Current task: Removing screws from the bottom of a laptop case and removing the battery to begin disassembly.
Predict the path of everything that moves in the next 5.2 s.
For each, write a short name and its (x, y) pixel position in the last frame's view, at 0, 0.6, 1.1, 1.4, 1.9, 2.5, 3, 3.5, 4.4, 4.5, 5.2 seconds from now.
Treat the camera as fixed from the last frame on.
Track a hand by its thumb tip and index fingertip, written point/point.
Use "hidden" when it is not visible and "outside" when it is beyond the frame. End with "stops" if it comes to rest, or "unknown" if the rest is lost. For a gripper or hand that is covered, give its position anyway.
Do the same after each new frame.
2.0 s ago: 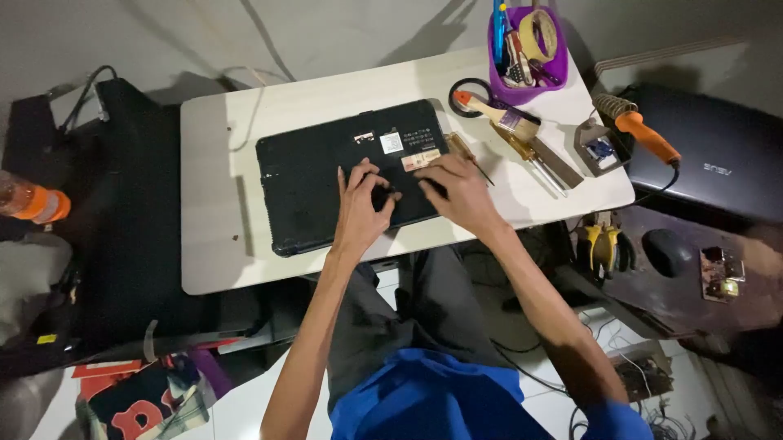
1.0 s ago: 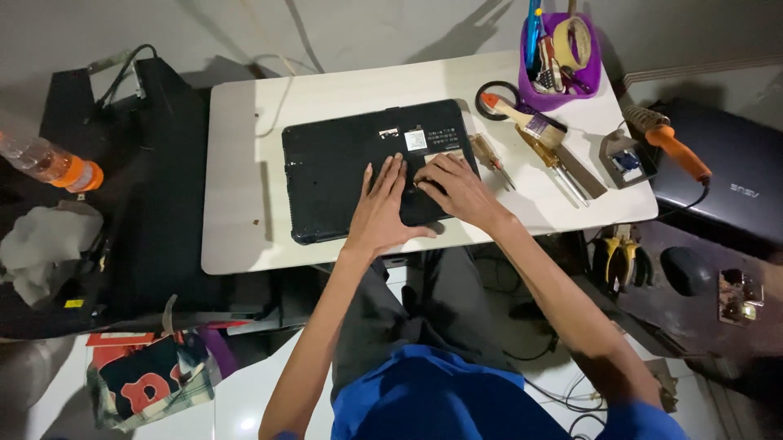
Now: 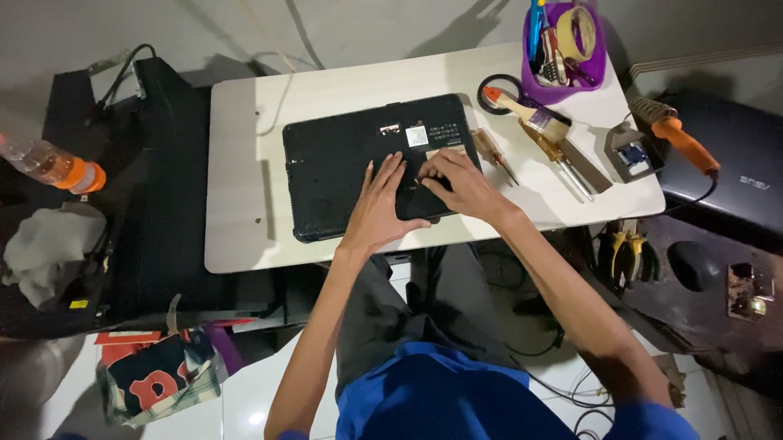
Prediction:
left hand: (431, 228)/(407, 165) (425, 224)/(409, 168) (432, 223)/(409, 171) (434, 219)/(416, 174) (434, 217)/(419, 183) (428, 223)/(402, 188) (427, 219)/(408, 187) (424, 222)/(402, 190) (401, 252)/(392, 254) (391, 280)/(399, 267) (325, 335)/(329, 316)
right hand: (422, 181)/(420, 175) (421, 178)/(417, 176) (426, 178)/(429, 182) (430, 177)/(425, 170) (430, 175)/(428, 169) (424, 185)/(416, 166) (421, 186)/(414, 168) (433, 184)/(428, 167) (403, 267)/(400, 262) (401, 276)/(391, 276) (400, 310)/(394, 297)

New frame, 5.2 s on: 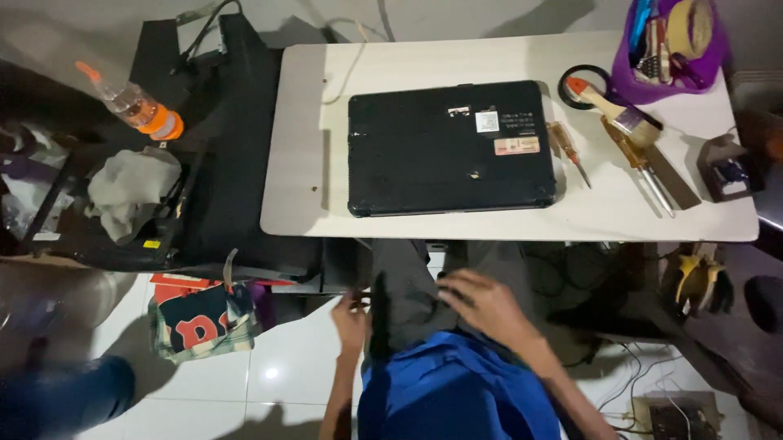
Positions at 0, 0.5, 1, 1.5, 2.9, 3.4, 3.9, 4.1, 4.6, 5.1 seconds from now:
left hand: (357, 309)/(364, 292) (346, 351)/(358, 354) (362, 348)/(357, 362) (363, 357)/(363, 348) (399, 198)/(348, 162) (399, 204)/(347, 152) (396, 205)/(345, 152) (395, 204)/(345, 153) (393, 205)/(346, 154) (395, 198)/(345, 149)
right hand: (442, 298)/(437, 284) (476, 181)/(469, 172) (468, 176)/(469, 168) (464, 177)/(472, 165) (510, 193)/(550, 156) (473, 209)/(480, 178) (467, 207)/(474, 180) (465, 210)/(473, 179) (464, 209)/(474, 179) (444, 209)/(454, 181)

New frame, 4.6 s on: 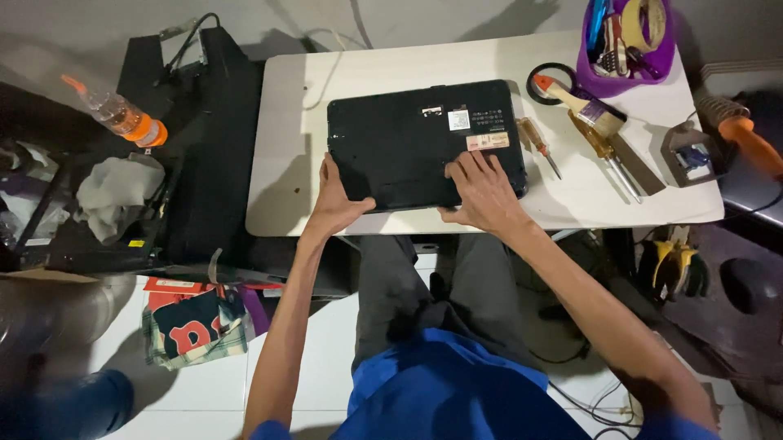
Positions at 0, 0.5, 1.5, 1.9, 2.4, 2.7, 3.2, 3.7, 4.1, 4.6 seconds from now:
left hand: (374, 204)/(327, 157) (375, 197)/(327, 153) (373, 199)/(333, 151) (372, 200)/(327, 152) (398, 202)/(339, 147) (451, 210)/(442, 176) (440, 209)/(438, 178) (444, 207)/(439, 179) (450, 218)/(439, 174) (378, 201)/(361, 176)
right hand: (443, 205)/(450, 176) (424, 207)/(432, 179) (396, 215)/(399, 184) (399, 211)/(395, 184) (498, 168)/(507, 146) (510, 174)/(523, 160) (502, 174)/(521, 161) (497, 175)/(525, 162) (506, 168)/(523, 140) (419, 212)/(421, 184)

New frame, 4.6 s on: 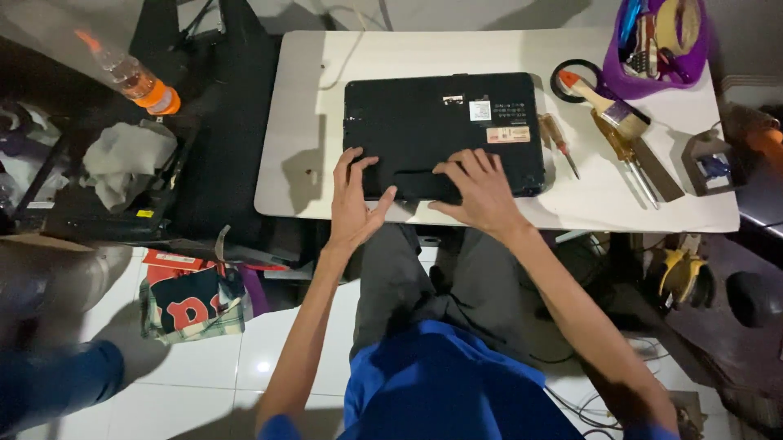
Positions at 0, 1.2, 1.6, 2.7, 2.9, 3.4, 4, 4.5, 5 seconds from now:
black laptop battery: (455, 187) (447, 204) (411, 229) (281, 167) stops
left hand: (392, 188)/(377, 161) (421, 226)/(425, 187) (396, 261)/(373, 227) (292, 195)/(259, 186) (313, 208)/(270, 193) (531, 319)/(519, 313) (564, 376)/(550, 362) (591, 398)/(558, 398) (571, 363)/(561, 355)
right hand: (432, 203)/(437, 173) (448, 224)/(449, 190) (483, 245)/(490, 210) (511, 210)/(512, 212) (488, 239)/(494, 241) (454, 221)/(453, 218) (462, 213)/(447, 211) (457, 216)/(443, 215) (449, 227)/(432, 231)

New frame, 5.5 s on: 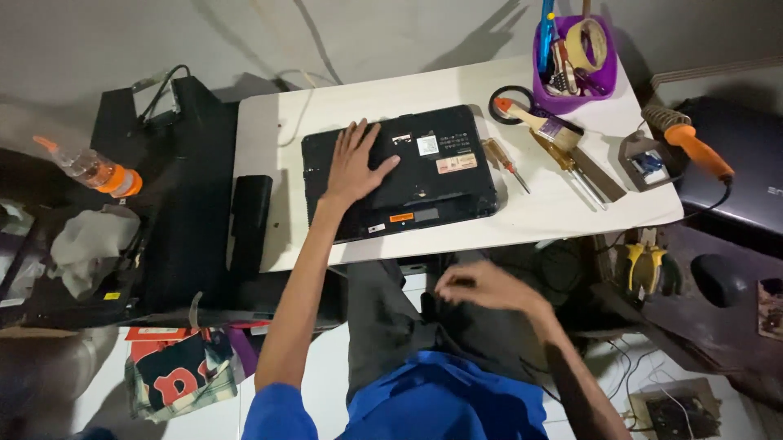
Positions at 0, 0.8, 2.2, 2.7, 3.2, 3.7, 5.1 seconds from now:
black laptop with stickers: (396, 174) (403, 178) (400, 192) stops
left hand: (399, 160)/(379, 126) (408, 150)/(383, 123) (436, 216)/(438, 210) (436, 221)/(435, 214) (436, 222)/(432, 216) (435, 222)/(431, 218) (422, 206)/(422, 209)
right hand: (440, 296)/(440, 295) (514, 175)/(523, 160) (513, 173)/(515, 173) stops

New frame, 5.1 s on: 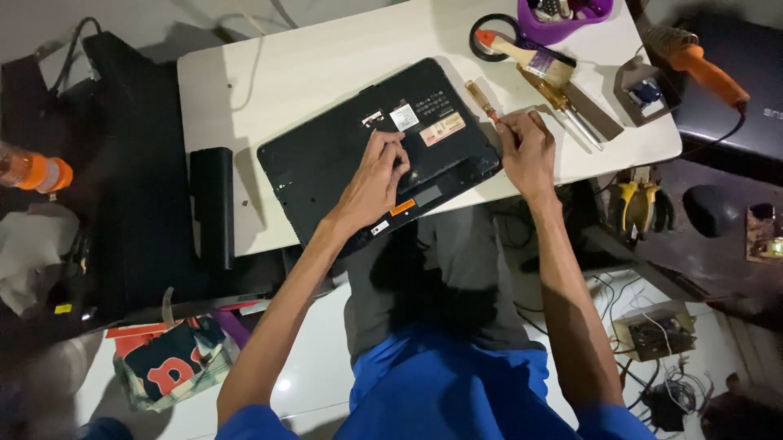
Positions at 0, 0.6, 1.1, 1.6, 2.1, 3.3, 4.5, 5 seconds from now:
left hand: (404, 168)/(405, 171) (402, 155)/(401, 158) (404, 171)/(409, 162) (410, 168)/(407, 167) (418, 189)/(418, 173) stops

